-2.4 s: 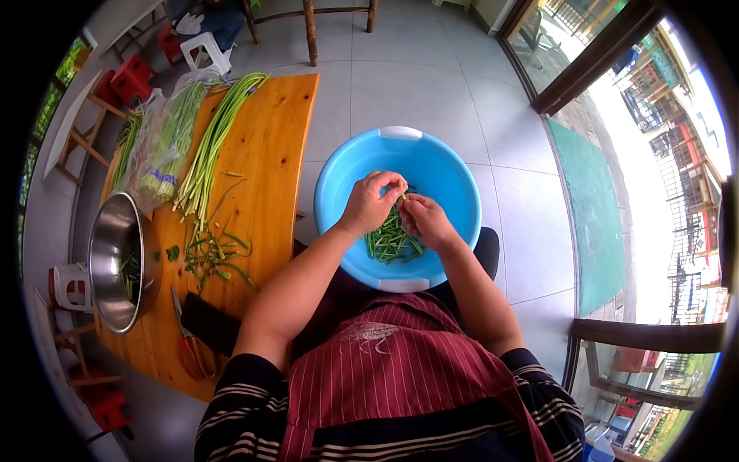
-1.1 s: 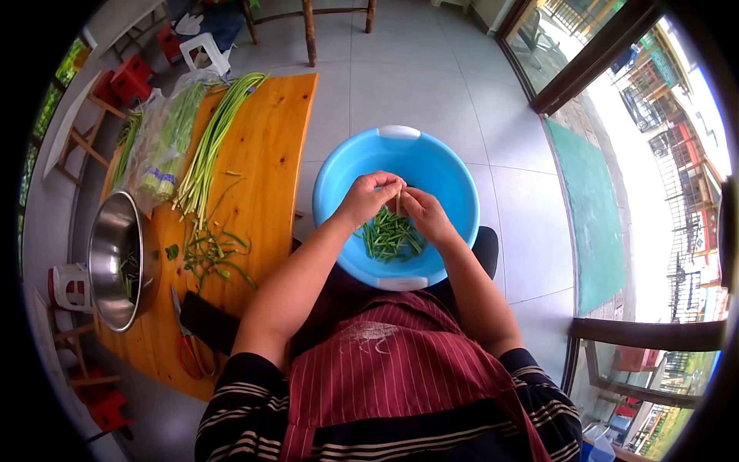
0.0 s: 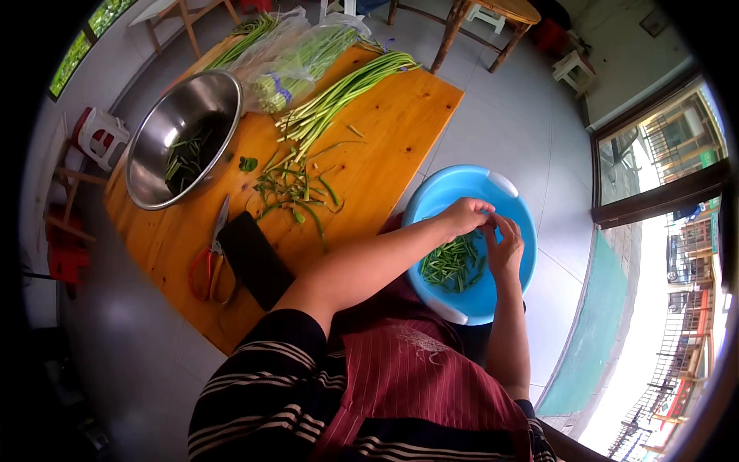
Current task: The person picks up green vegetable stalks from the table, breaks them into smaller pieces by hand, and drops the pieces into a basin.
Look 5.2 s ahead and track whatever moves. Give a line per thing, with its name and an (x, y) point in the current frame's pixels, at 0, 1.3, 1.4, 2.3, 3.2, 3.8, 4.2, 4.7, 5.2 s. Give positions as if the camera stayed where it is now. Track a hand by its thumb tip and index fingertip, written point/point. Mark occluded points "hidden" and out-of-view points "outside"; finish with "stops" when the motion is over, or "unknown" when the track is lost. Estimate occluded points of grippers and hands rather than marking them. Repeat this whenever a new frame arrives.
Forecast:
long green garlic scape: hidden (340, 136) (353, 124) (474, 176) (457, 142) (469, 171) (455, 175) (434, 158) (440, 153)
left hand: (489, 217)/(494, 211) (482, 200)/(486, 205) (484, 200)/(489, 207) (486, 205)/(488, 210) (486, 202)/(485, 206) (485, 198)/(486, 200) (496, 216)/(497, 216) (468, 171)/(469, 175) (477, 198)/(477, 200)
right hand: (489, 225)/(492, 216) (328, 115)/(341, 113) (351, 111)/(359, 107) (493, 210)/(494, 207) (446, 140)/(445, 132) (487, 260)/(480, 259) (491, 251)/(485, 255) (493, 252)/(488, 255) (453, 193)/(454, 180)

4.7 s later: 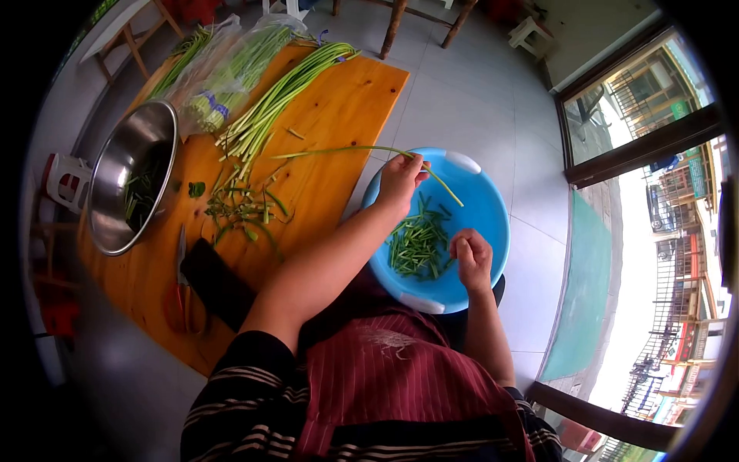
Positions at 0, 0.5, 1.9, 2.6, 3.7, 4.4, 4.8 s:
long green garlic scape: (381, 148) (386, 142) (392, 192) (403, 176) (442, 177) (405, 239) (429, 178)
left hand: (419, 156)/(422, 159) (433, 182)/(434, 185) (454, 204)/(454, 202) (438, 184)/(441, 183) (450, 207)/(450, 207) (460, 232)/(461, 229) (430, 176)/(432, 183)
right hand: (458, 237)/(453, 242) (400, 185)/(400, 171) (445, 231)/(435, 233) (457, 229)/(450, 231) (444, 238)/(438, 242) (447, 234)/(441, 238) (443, 246)/(436, 246)

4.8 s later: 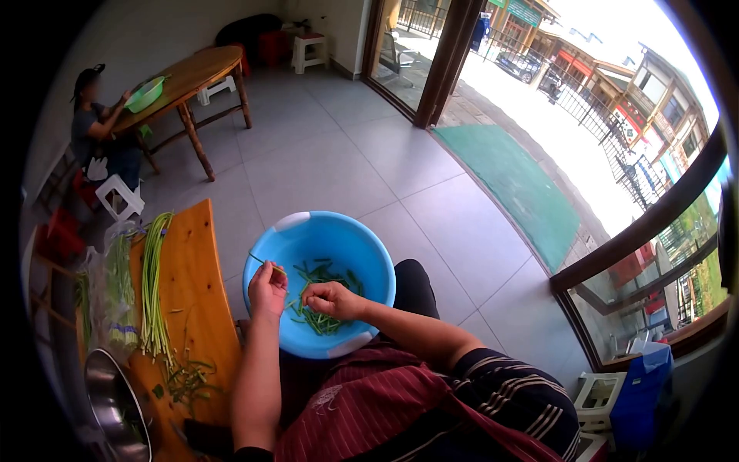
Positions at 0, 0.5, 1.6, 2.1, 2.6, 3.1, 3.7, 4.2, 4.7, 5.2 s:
long green garlic scape: (266, 263) (287, 256) (277, 247) (270, 250) (265, 247) (285, 243) (276, 254) (262, 261) (285, 260) (297, 261)
left hand: (265, 262)/(271, 264) (308, 275)/(310, 274) (307, 272)/(307, 281) (296, 266)/(301, 269) (298, 266)/(300, 267) (313, 276)/(313, 272) (298, 267)/(299, 264) (262, 258)/(266, 259) (300, 270)/(304, 270) (315, 276)/(314, 273)
right hand: (309, 301)/(306, 306) (314, 277)/(311, 288) (315, 291)/(312, 295) (318, 293)/(316, 296) (314, 290)/(311, 292) (328, 281)/(322, 286) (315, 284)/(314, 290) (319, 294)/(317, 300) (311, 284)/(308, 289) (317, 280)/(314, 285)

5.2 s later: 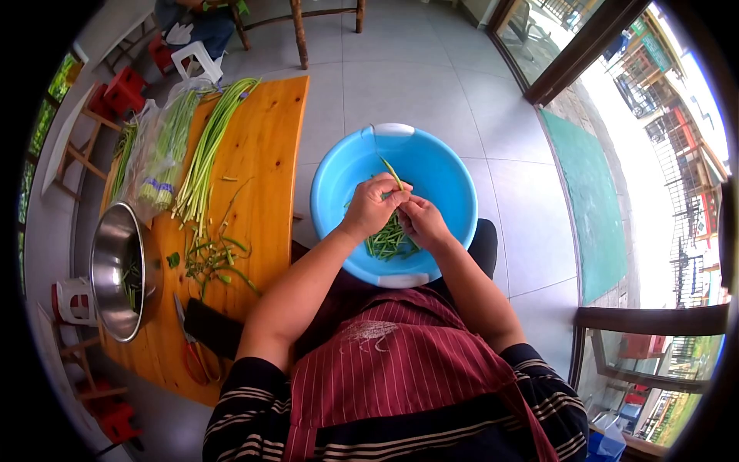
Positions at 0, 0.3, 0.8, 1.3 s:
long green garlic scape: (391, 172) (368, 167) (380, 167) (377, 169)
left hand: (408, 195)/(408, 192) (371, 168)/(378, 173) (388, 178)/(392, 180) (377, 166)/(384, 167)
right hand: (401, 200)/(396, 204) (400, 213)/(396, 219) (402, 197)/(392, 200) (398, 199)/(389, 208)

